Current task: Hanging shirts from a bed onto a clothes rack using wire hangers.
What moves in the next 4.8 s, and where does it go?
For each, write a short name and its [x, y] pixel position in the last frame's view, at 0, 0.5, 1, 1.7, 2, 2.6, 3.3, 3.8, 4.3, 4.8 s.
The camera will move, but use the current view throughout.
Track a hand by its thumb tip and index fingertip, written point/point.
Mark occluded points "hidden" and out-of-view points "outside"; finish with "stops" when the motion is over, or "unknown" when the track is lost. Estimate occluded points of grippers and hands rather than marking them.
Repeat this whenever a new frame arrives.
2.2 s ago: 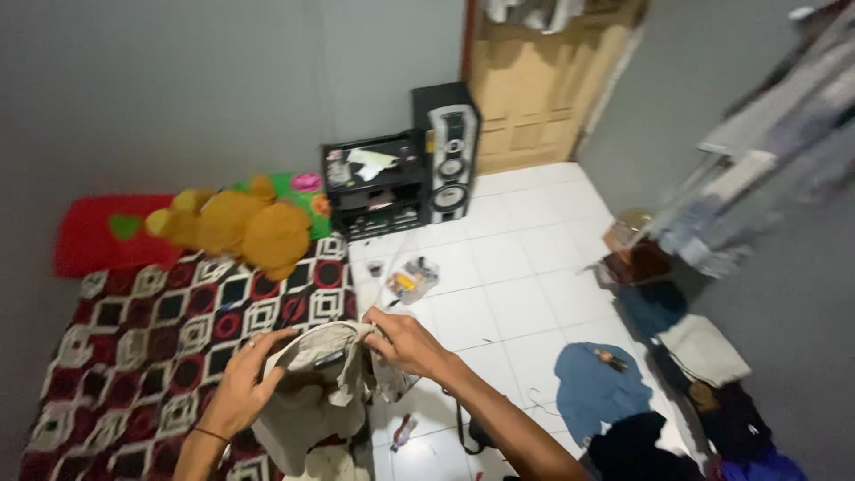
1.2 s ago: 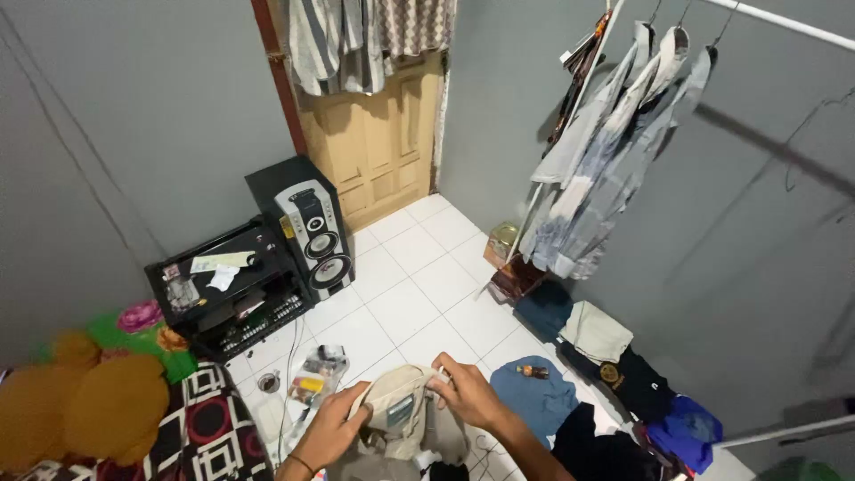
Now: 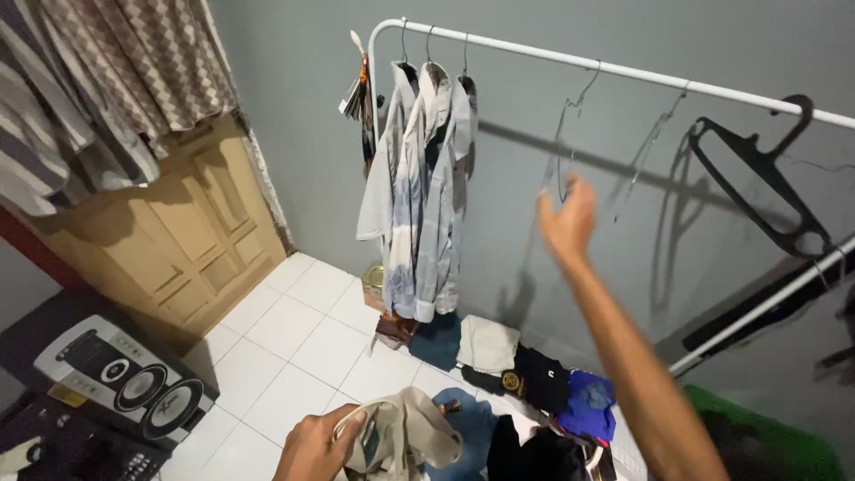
beige shirt: [401, 434] [390, 404] [355, 401] [332, 425] [323, 438] [304, 470] [310, 459] [317, 451] stops
wire hanger with green tip: [568, 134] [569, 136] [575, 138] [492, 256] [398, 385] [342, 423] [344, 397] [353, 384] [348, 388] [347, 395]
left hand: [360, 411]/[362, 414] [369, 381]/[373, 381] [339, 373]/[340, 367] [298, 363]/[296, 361] [301, 361]/[301, 361] [305, 379]/[304, 379] [316, 383]/[313, 383] [311, 406]/[311, 390] [271, 456]/[300, 405] [270, 437]/[285, 392]
right hand: [535, 199]/[556, 183] [564, 133]/[584, 119] [579, 95]/[581, 88] [489, 239]/[484, 252] [396, 351]/[391, 364] [350, 348]/[350, 369] [347, 352]/[344, 367] [370, 339]/[365, 352] [375, 329]/[370, 341] [369, 340]/[371, 357]

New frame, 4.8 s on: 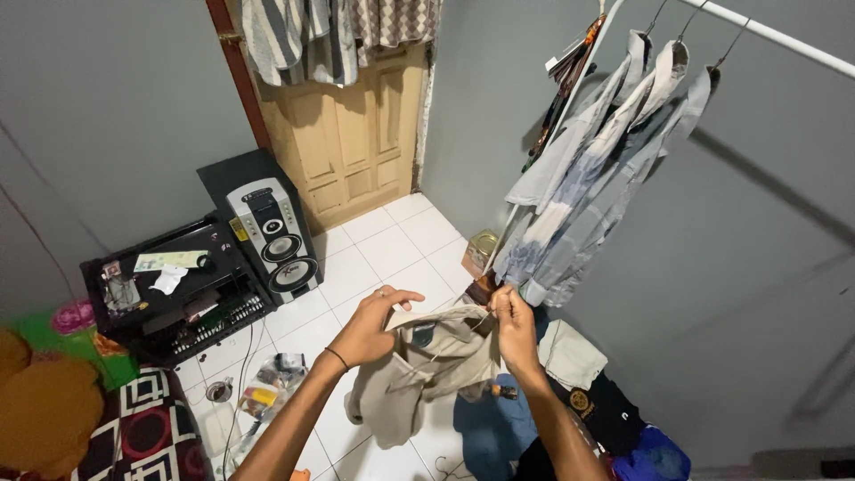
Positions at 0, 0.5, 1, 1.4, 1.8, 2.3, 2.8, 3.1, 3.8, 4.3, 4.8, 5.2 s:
beige shirt: [425, 367] [427, 369] [433, 369] [441, 370] [439, 372] [442, 373] [442, 378] [448, 363] [426, 358] [446, 379] stops
wire hanger with green tip: [468, 331] [474, 330] [470, 326] [471, 325] [474, 322] [475, 315] [481, 310] [478, 313] [460, 327] [469, 330] [463, 329] [470, 331]
left hand: [396, 334]/[421, 303] [388, 342]/[413, 311] [374, 330]/[377, 316] [402, 334]/[399, 326] [447, 318]/[435, 309] [460, 308]/[460, 307] [415, 374]/[421, 366] [413, 369]/[420, 358] [389, 303]/[388, 302] [414, 330]/[415, 305] [444, 319]/[450, 314] [460, 332]/[469, 311]
right hand: [502, 293]/[496, 309] [506, 294]/[495, 307] [503, 303]/[497, 302] [486, 314]/[480, 309] [485, 310]/[481, 313] [477, 305]/[474, 300] [489, 287]/[487, 287] [481, 289]/[479, 284] [472, 322]/[474, 307] [476, 313]/[474, 314] [462, 324]/[460, 318] [468, 328]/[466, 323]

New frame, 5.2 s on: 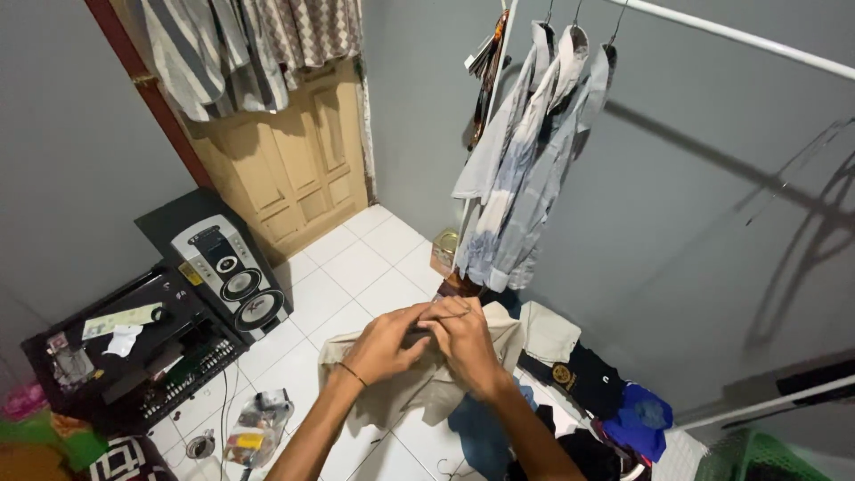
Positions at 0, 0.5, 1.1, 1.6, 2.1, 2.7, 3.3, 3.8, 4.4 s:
beige shirt: [417, 377] [407, 387] [408, 395] [398, 387] [384, 377] [384, 382] [362, 389] [373, 402] [371, 397]
wire hanger with green tip: [430, 327] [411, 344] [381, 348] [374, 338] [360, 330] [371, 343] [343, 343] [329, 367] [319, 363]
left hand: [421, 330]/[427, 308] [408, 326]/[407, 324] [361, 334]/[367, 324] [355, 316]/[357, 304] [348, 310]/[348, 304] [387, 333]/[365, 333] [336, 337]/[329, 331] [328, 362]/[314, 354] [326, 362]/[309, 355]
right hand: [428, 325]/[425, 320] [452, 353]/[444, 317] [455, 365]/[461, 366] [464, 350]/[474, 346] [444, 365]/[455, 330] [415, 340]/[425, 324] [438, 327]/[441, 300] [435, 375]/[436, 362] [449, 350]/[450, 341]

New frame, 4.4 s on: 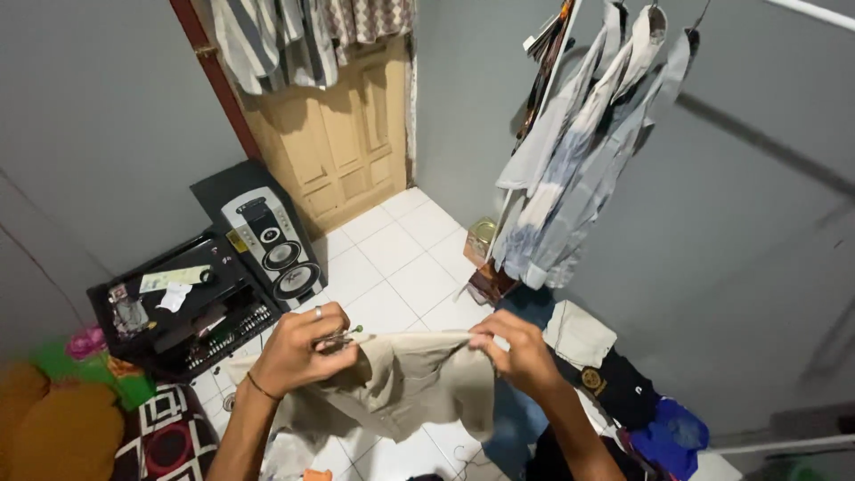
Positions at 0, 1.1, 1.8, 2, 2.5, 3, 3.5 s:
beige shirt: [394, 385] [417, 374] [435, 378] [440, 382] [436, 376] [489, 397] [529, 354]
wire hanger with green tip: [345, 347] [435, 312] [451, 315] [460, 316] [472, 316] [520, 312] [608, 282]
left hand: [352, 347]/[336, 338] [342, 384]/[344, 362] [441, 318]/[443, 308] [446, 322]/[446, 314] [449, 337]/[461, 312] [457, 305]/[467, 284] [414, 296]/[415, 291]
right hand: [474, 344]/[476, 335] [445, 306]/[446, 298] [459, 312]/[459, 306] [462, 312]/[462, 295] [470, 307]/[473, 303] [529, 291]/[517, 296] [640, 251]/[624, 264]

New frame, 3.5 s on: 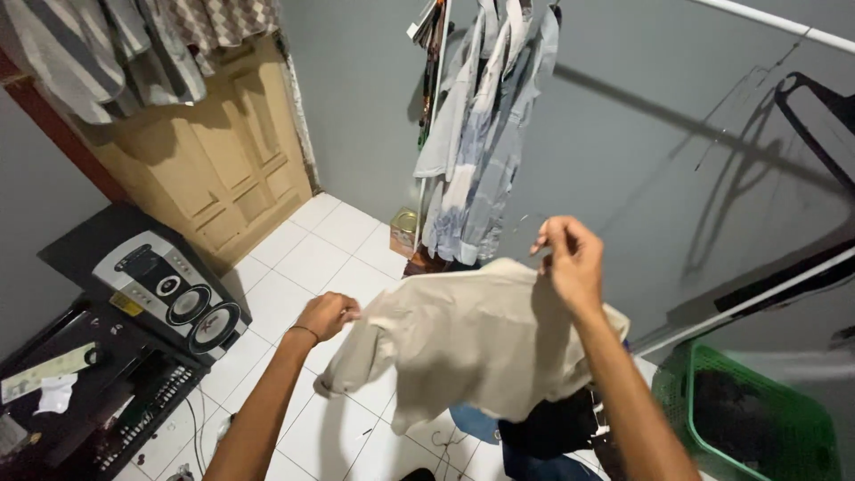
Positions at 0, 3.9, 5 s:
beige shirt: [474, 341] [546, 122] [545, 138]
wire hanger with green tip: [528, 257] [602, 18] [597, 21]
right hand: [548, 223]/[537, 237] outside outside

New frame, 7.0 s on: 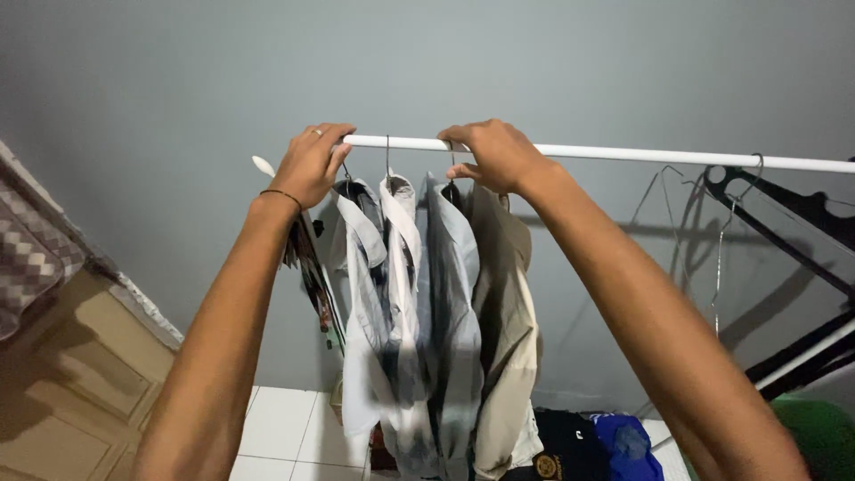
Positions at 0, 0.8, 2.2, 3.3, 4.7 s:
silver wire hanger: [724, 234] [724, 234] [724, 234] [724, 234] [757, 236]
left hand: [347, 146]/[351, 130] [343, 136]/[349, 126] [351, 164]/[351, 125] [539, 292]/[545, 270] [758, 228]/[755, 199]
right hand: [443, 172]/[440, 130] [441, 175]/[443, 135] [457, 196]/[458, 126] [619, 250]/[626, 223] [802, 403]/[808, 382]

